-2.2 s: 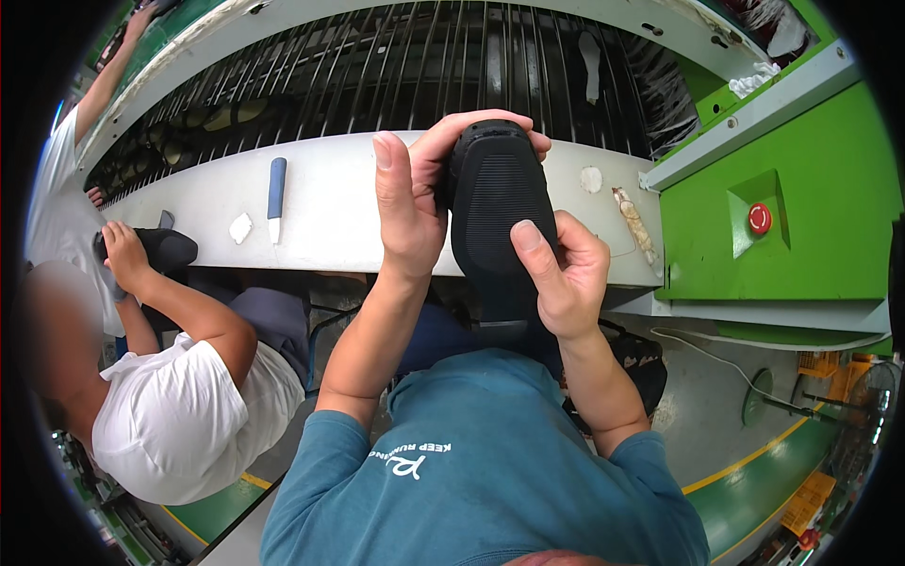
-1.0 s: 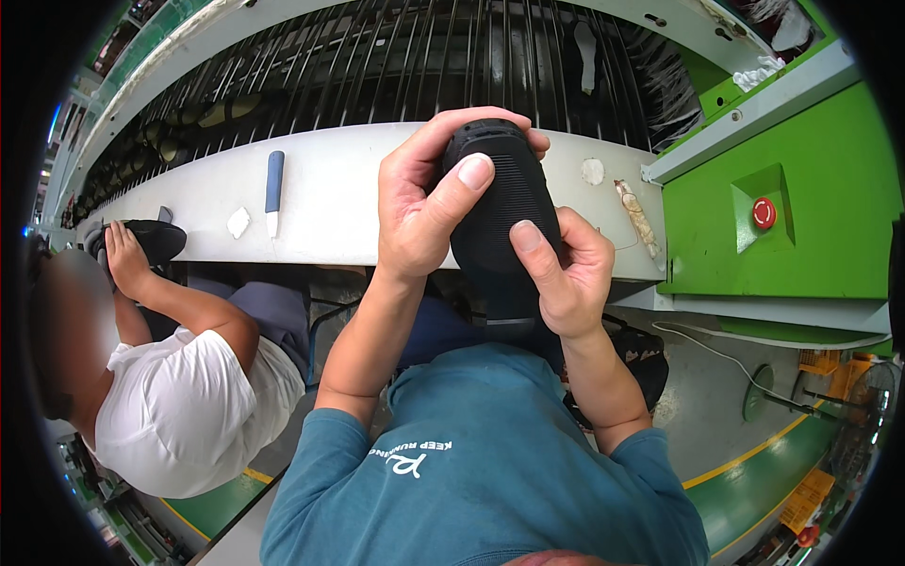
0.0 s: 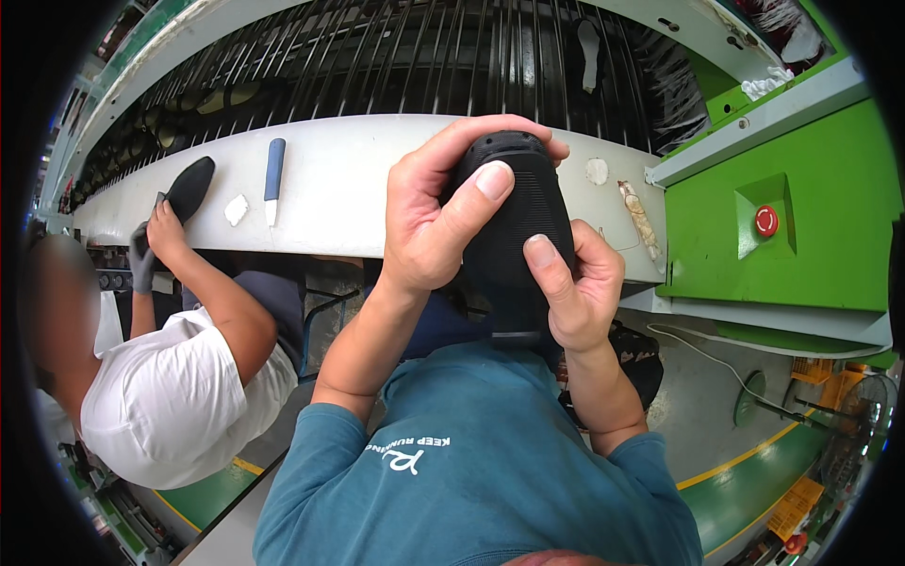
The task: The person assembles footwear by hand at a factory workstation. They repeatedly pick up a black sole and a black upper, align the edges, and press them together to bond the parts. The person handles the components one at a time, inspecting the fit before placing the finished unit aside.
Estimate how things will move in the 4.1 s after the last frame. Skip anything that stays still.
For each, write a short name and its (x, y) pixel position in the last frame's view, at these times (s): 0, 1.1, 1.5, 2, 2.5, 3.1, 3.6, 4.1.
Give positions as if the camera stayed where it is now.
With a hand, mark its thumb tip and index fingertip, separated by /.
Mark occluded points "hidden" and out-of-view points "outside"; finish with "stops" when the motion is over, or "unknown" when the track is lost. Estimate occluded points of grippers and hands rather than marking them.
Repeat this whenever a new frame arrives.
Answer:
black perforated shoe upper on green last: (481, 146) (473, 186) (470, 168) (488, 224) (494, 195) (499, 209) (429, 185) (409, 242)
black shoe sole: (513, 238) (507, 273) (505, 266) (529, 215) (536, 178) (538, 175) (445, 236) (420, 278)
left hand: (504, 175)/(534, 132) (535, 208)/(534, 168) (530, 191)/(533, 151) (502, 149)/(531, 96) (453, 82)/(527, 92) (480, 92)/(524, 89) (384, 230)/(425, 164) (379, 279)/(395, 226)
right hand: (531, 245)/(529, 257) (516, 264)/(530, 283) (519, 251)/(529, 265) (524, 180)/(536, 183) (519, 118)/(534, 132) (518, 120)/(542, 133) (482, 224)/(499, 215) (434, 264)/(458, 250)

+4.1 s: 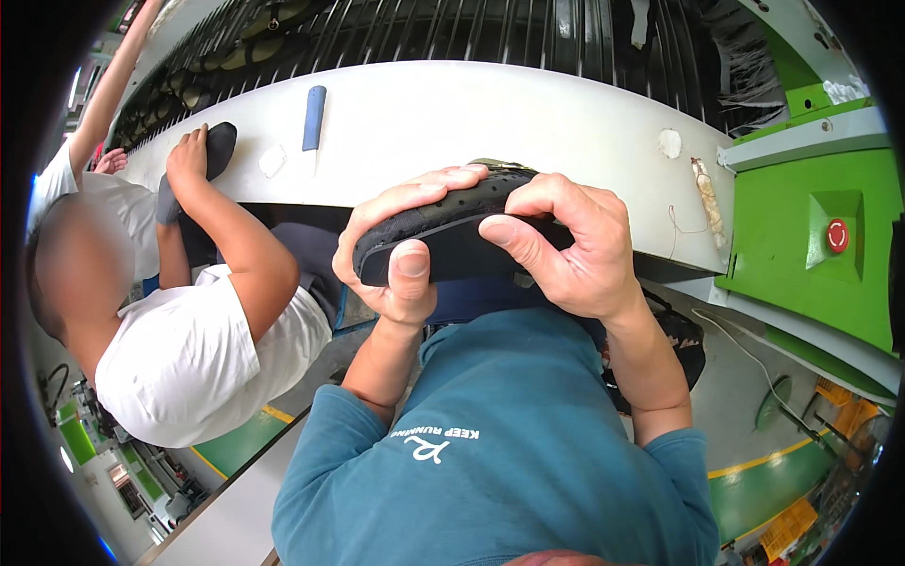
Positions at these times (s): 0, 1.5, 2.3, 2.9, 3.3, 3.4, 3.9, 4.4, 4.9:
black perforated shoe upper on green last: (452, 205) (489, 148) (541, 109) (517, 101) (479, 91) (470, 93) (511, 161) (521, 171) (495, 126)
black shoe sole: (464, 250) (480, 190) (644, 203) (622, 176) (536, 108) (531, 108) (539, 111) (539, 108) (526, 117)
left hand: (412, 252)/(436, 185) (376, 175)/(391, 156) (587, 123)/(527, 18) (565, 92)/(497, 2) (395, 21)/outside (386, 18)/outside (395, 12)/outside (530, 40)/outside (509, 55)/(478, 10)
right hand: (481, 233)/(512, 218) (554, 217)/(560, 182) (591, 193)/(643, 165) (563, 159)/(614, 139) (499, 133)/(561, 69) (495, 124)/(551, 55) (507, 115)/(560, 46) (503, 126)/(555, 58) (496, 141)/(540, 69)

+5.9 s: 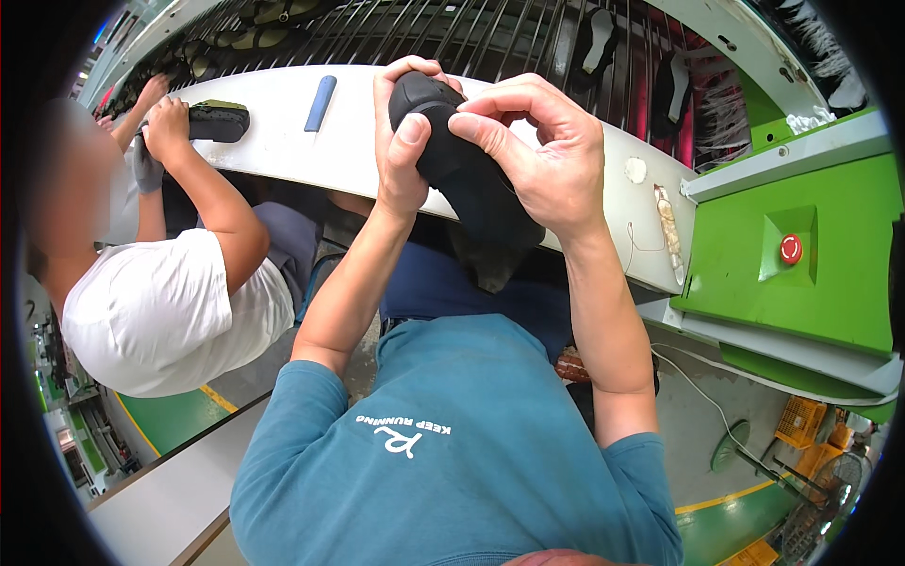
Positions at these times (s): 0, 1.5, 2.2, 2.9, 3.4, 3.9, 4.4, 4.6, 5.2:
black perforated shoe upper on green last: (424, 96) (455, 175) (457, 181) (469, 175) (476, 177) (488, 179) (509, 169) stops
black shoe sole: (478, 184) (480, 208) (465, 200) (474, 214) (474, 208) (492, 216) (507, 207) (512, 207) (524, 202)
left hand: (420, 122)/(427, 62) (433, 200)/(408, 161) (440, 204)/(428, 174) (435, 198)/(430, 182) (453, 203)/(444, 189) (469, 213)/(457, 174) (497, 193)/(478, 153) (491, 198)/(470, 161) (484, 199)/(466, 158)
right hand: (459, 125)/(466, 110) (455, 201)/(472, 186) (445, 210)/(455, 181) (461, 203)/(479, 178) (501, 206)/(521, 194) (501, 208)/(522, 192) (521, 193)/(542, 174) (521, 191)/(535, 167) (552, 189)/(559, 160)

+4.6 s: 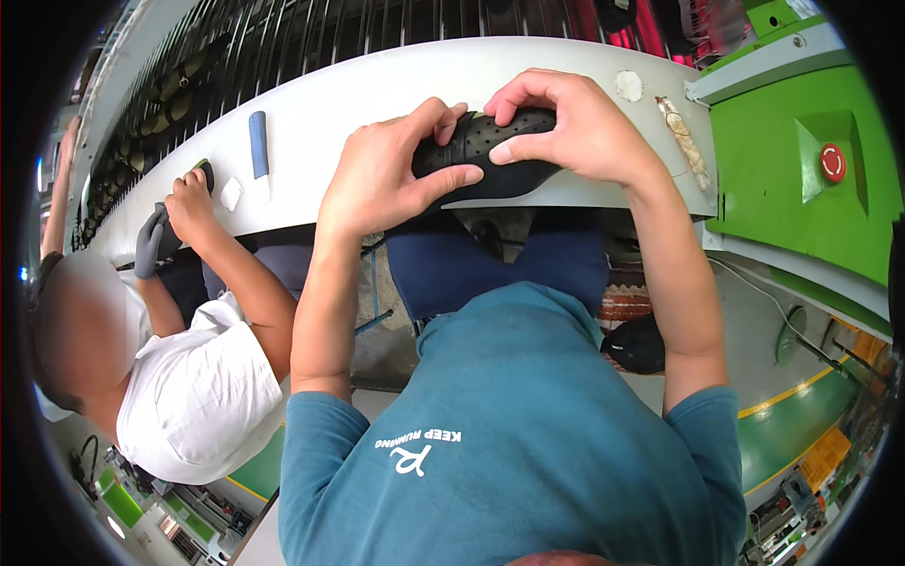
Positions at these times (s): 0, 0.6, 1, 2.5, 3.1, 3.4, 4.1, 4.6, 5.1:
black perforated shoe upper on green last: (485, 139) (487, 138) (512, 58) (478, 147) (493, 134) (497, 137) (513, 144) (506, 118) (488, 99)
black shoe sole: (498, 180) (509, 167) (381, 163) (478, 186) (494, 168) (498, 171) (515, 171) (499, 156) (484, 136)
left hand: (471, 177)/(431, 144) (463, 180)/(425, 143) (472, 165)/(397, 100) (457, 175)/(427, 164) (483, 157)/(461, 127) (485, 164)/(464, 136) (493, 169)/(460, 146) (481, 141)/(455, 115) (458, 114)/(439, 105)
right hand: (501, 159)/(508, 124) (536, 141)/(534, 103) (396, 232)/(287, 128) (489, 169)/(534, 153) (514, 157)/(542, 144) (510, 159)/(547, 137) (533, 171)/(554, 133) (520, 141)/(545, 112) (521, 141)/(537, 102)

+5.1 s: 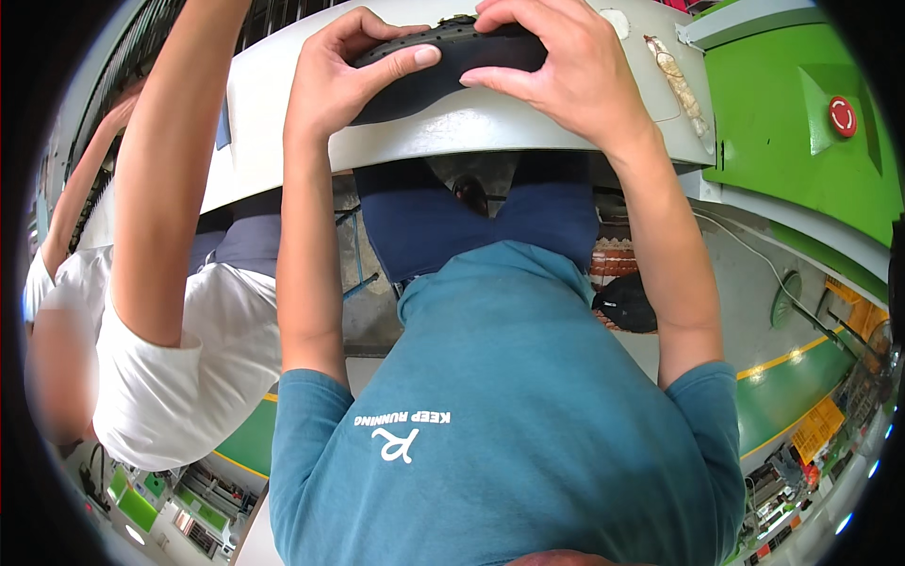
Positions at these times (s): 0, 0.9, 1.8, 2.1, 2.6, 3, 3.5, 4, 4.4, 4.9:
black perforated shoe upper on green last: (450, 34) (461, 48) (468, 28) (435, 12) (449, 73) (440, 20) outside (569, 72) (510, 94) (112, 102)
black shoe sole: (447, 74) (476, 89) (474, 59) (470, 82) (495, 133) (484, 68) (523, 34) (641, 102) (598, 107) outside
left hand: (419, 56)/(398, 48) (448, 70)/(424, 39) (380, 26)/(384, 50) (528, 139)/outside (541, 189)/outside (547, 117)/outside (545, 96)/outside (539, 243)/(522, 115) (512, 264)/(515, 157) (432, 76)/outside
right hand: (487, 74)/(503, 28) (484, 63)/(496, 27) outside unknown

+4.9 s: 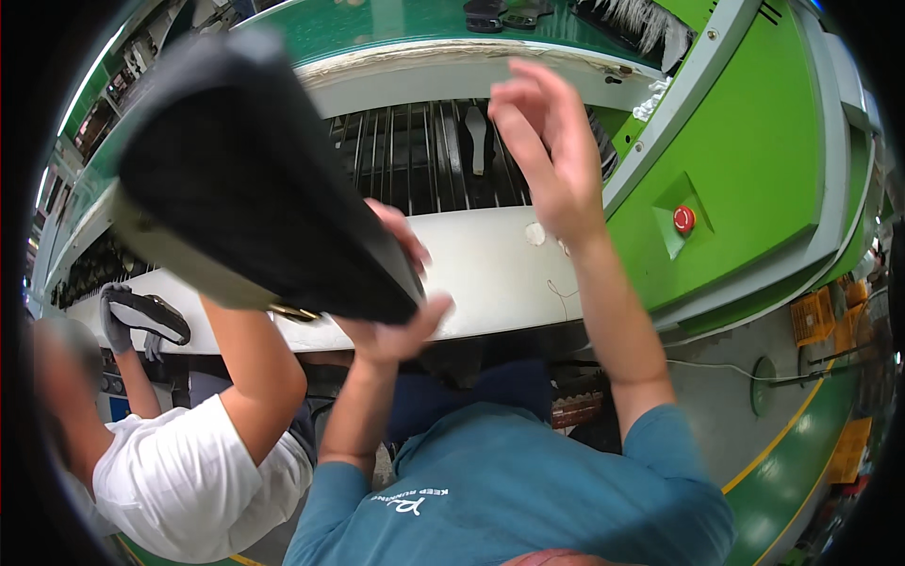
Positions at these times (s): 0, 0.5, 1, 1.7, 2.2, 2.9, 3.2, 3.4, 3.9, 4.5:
black perforated shoe upper on green last: (240, 233) (275, 4) (300, 24) stops
black shoe sole: (276, 177) (292, 19) (306, 45) stops
black perforated shoe upper on green last: hidden hidden hidden (467, 155) (471, 233) (461, 228) (462, 225) (448, 231) (412, 306) (412, 306)
black shoe sole: hidden hidden hidden (485, 2) (464, 7) (568, 9) (583, 4) (556, 20) (438, 256) (508, 281)
left hand: (444, 292)/(379, 211) (294, 22)/(247, 15) (341, 68)/(343, 57) (449, 166)/(448, 149) (442, 287)/(462, 270) (451, 278)/(464, 264) (455, 273)/(466, 260) (445, 282)/(457, 265) (322, 179)/(444, 153) (457, 179)/(480, 186)
right hand: (506, 117)/(510, 66) (447, 29)/(459, 14) outside (518, 5)/outside (505, 16)/(498, 12) (585, 28)/(599, 25) (596, 5)/(609, 5) outside/(544, 8) (468, 311)/(450, 307) (514, 284)/(498, 278)

